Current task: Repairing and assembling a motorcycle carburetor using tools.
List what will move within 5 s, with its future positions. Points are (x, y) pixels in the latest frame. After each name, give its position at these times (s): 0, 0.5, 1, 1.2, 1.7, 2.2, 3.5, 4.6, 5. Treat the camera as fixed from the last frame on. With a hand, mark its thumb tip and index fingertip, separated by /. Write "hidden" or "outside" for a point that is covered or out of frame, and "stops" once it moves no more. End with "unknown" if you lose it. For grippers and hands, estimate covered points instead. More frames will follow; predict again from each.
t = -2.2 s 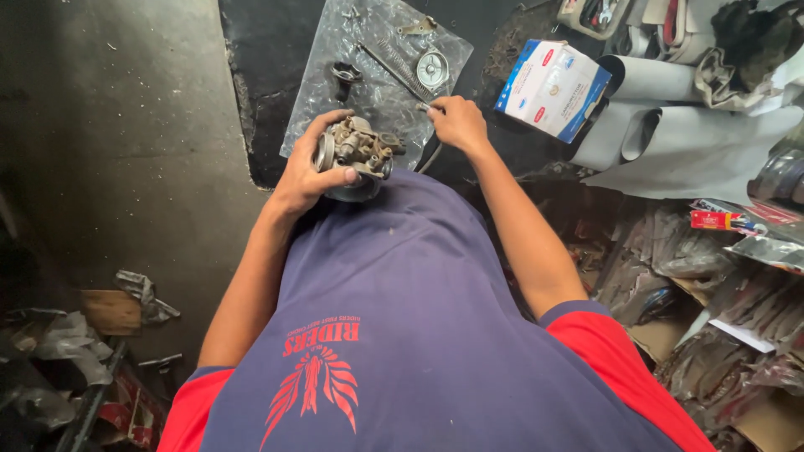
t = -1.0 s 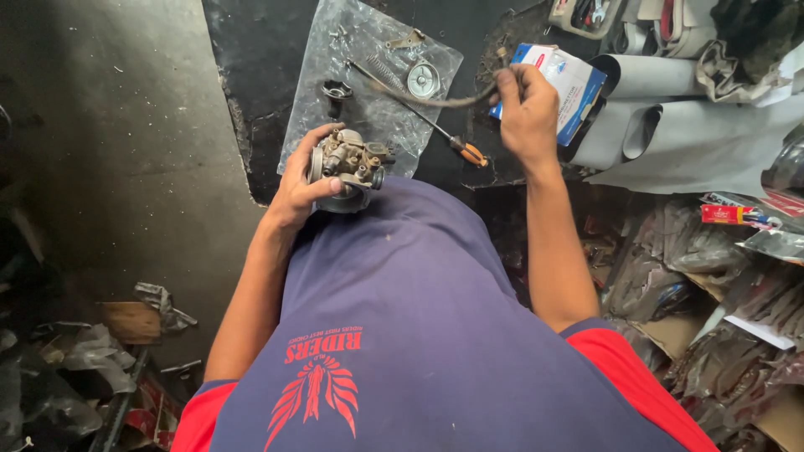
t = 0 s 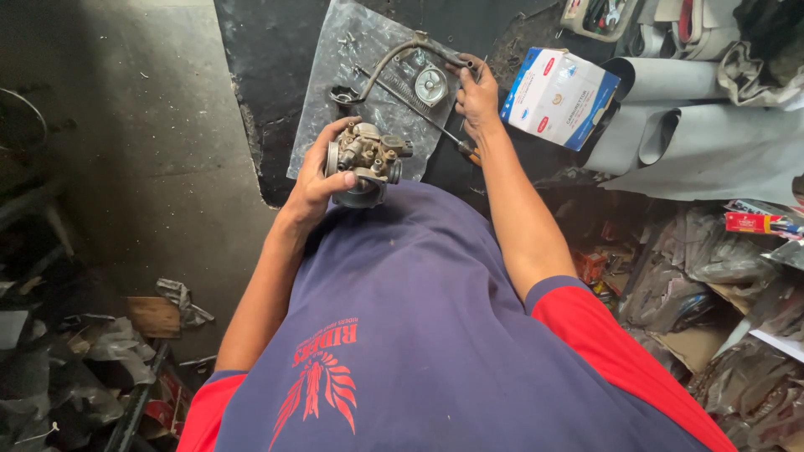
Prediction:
metal carburetor body: (364, 162) (363, 167) (363, 168) (358, 169) (337, 171) (328, 166) (344, 150) (341, 143) (337, 142)
curved rubber hose: (407, 46) (406, 49) (471, 21) (462, 18) (451, 15) hidden hidden hidden hidden
clear plastic bag: (373, 95) (373, 95) (373, 95) (373, 95) (373, 95) (370, 86) (358, 27) stops
black carburetor slide with diaphragm: (343, 99) (343, 99) (343, 99) (343, 99) (343, 99) (345, 84) outside stops
round metal cap: (431, 85) (431, 85) (431, 85) (431, 85) (431, 85) (432, 71) hidden outside outside
long coil spring: (389, 73) (389, 73) (389, 73) (389, 73) (389, 73) (384, 65) (410, 3) stops
left hand: (354, 178)/(357, 119) (351, 184)/(355, 126) (351, 185)/(356, 126) (347, 185)/(351, 128) (325, 187)/(330, 132) (316, 181)/(322, 129) (329, 163)/(340, 116) (327, 154)/(339, 112) (324, 152)/(335, 111)
right hand: (464, 69)/(461, 57) (465, 76)/(456, 75) (471, 55)/(460, 56) (470, 45)/(464, 49) (440, 24)/(441, 17) (404, 25)/(411, 14) (419, 15)/(421, 6) unknown

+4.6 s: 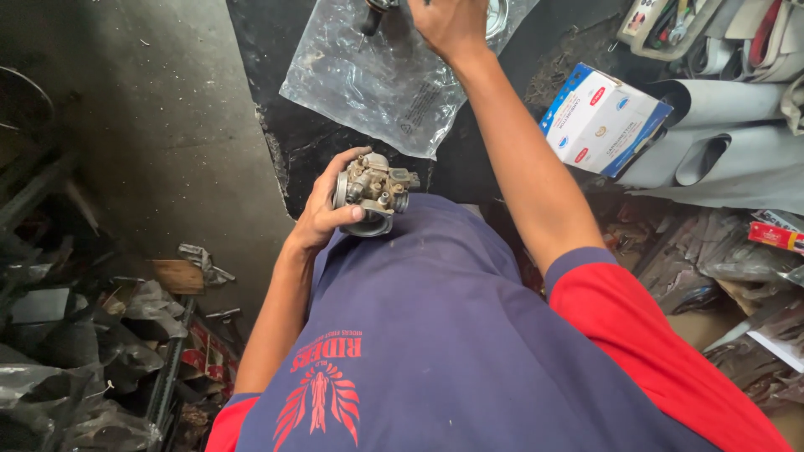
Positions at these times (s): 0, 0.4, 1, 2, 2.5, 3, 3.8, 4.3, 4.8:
metal carburetor body: (372, 192) (367, 191) (376, 193) (420, 202) (443, 240) (447, 244) (428, 219) (412, 214) (468, 232)
thin metal rod: hidden hidden (530, 17) hidden hidden hidden hidden (461, 139) (461, 139)
left hand: (360, 214)/(367, 150) (357, 213)/(363, 149) (365, 214)/(371, 150) (419, 246)/(412, 162) (426, 307)/(443, 194) (434, 313)/(449, 195) (434, 260)/(410, 171) (408, 247)/(394, 169) (458, 268)/(451, 181)

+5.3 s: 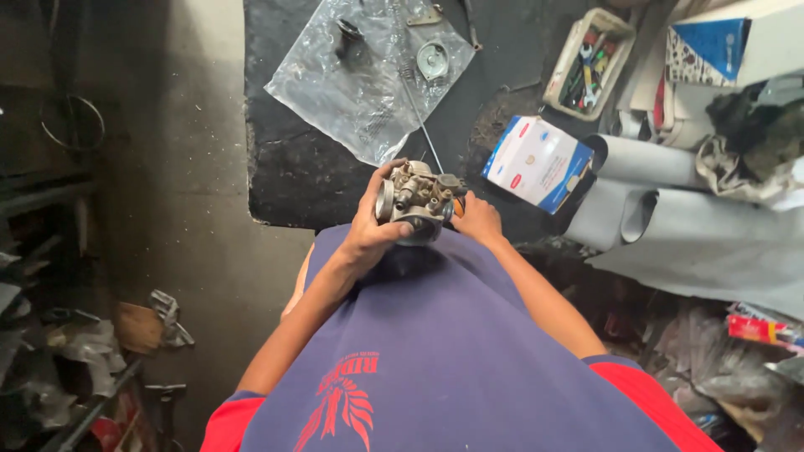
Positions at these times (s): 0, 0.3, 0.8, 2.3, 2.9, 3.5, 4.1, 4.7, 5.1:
metal carburetor body: (417, 201) (424, 203) (444, 202) outside outside outside outside outside outside
left hand: (409, 231)/(404, 160) (414, 246)/(414, 161) (430, 269)/(421, 171) outside outside outside outside outside outside
right hand: (449, 212)/(465, 201) (449, 207)/(459, 194) (454, 219)/(469, 207) (192, 7)/(218, 12) outside outside outside outside outside

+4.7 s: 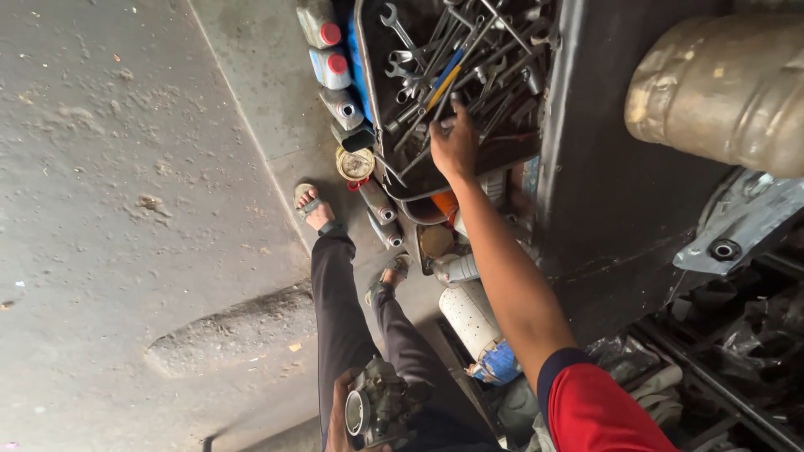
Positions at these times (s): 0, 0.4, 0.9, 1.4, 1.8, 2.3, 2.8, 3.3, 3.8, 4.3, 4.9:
metal carburetor body: (381, 404) (389, 401) (393, 391) (399, 399) (388, 405) (403, 312) (397, 304) (395, 286) (395, 292) (392, 297) (393, 302)
left hand: (390, 442)/(359, 370) (397, 437)/(371, 367) (405, 428)/(373, 358) (409, 439)/(377, 362) (410, 449)/(359, 367) (404, 337)/(388, 282) (396, 309)/(401, 285) (401, 295)/(390, 267) (400, 300)/(391, 274) (397, 306)/(388, 278) (398, 311)/(391, 283)
right hand: (430, 123)/(454, 100) (385, 140)/(408, 115) (459, 154)/(484, 143) (449, 150)/(467, 135) (474, 212)/(477, 197) (493, 224)/(496, 216) (469, 205)/(478, 193) (395, 162)/(402, 151) (447, 124)/(454, 121) (466, 54)/(462, 77) (442, 262)/(441, 263)

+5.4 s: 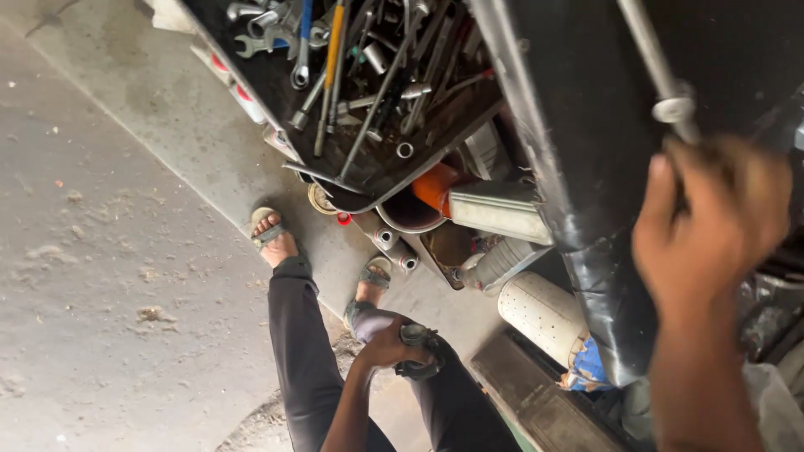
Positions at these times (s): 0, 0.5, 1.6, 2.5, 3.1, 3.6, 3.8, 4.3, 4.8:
metal carburetor body: (418, 352) (419, 348) (415, 351) (406, 344) (409, 344) (408, 343) stops
left hand: (426, 361)/(412, 328) (426, 359)/(411, 324) (422, 361)/(412, 328) (410, 355)/(403, 321) (414, 353)/(403, 324) (414, 351)/(404, 320) (412, 348)/(403, 317) stops
right hand: (660, 175)/(670, 165) (400, 115)/(417, 82) (695, 132)/(710, 103) (373, 78)/(424, 65) (378, 126)/(427, 99) (412, 104)/(395, 56) (400, 89)/(370, 54) (383, 80)/(362, 40) unknown

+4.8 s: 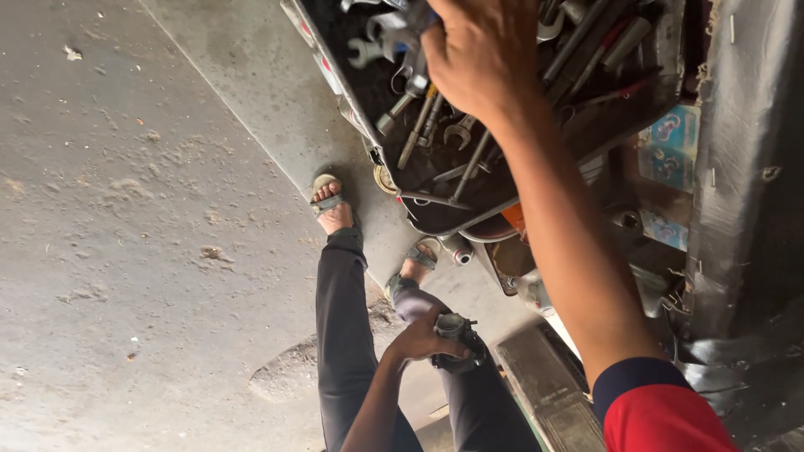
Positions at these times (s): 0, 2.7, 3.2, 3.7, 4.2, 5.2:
metal carburetor body: (457, 343) (442, 319) (439, 323) outside outside outside
steel wrench with socket: hidden (601, 176) (534, 377) outside outside outside
left hand: (461, 356)/(450, 316) (424, 339)/(434, 291) (448, 354)/(428, 294) outside outside outside

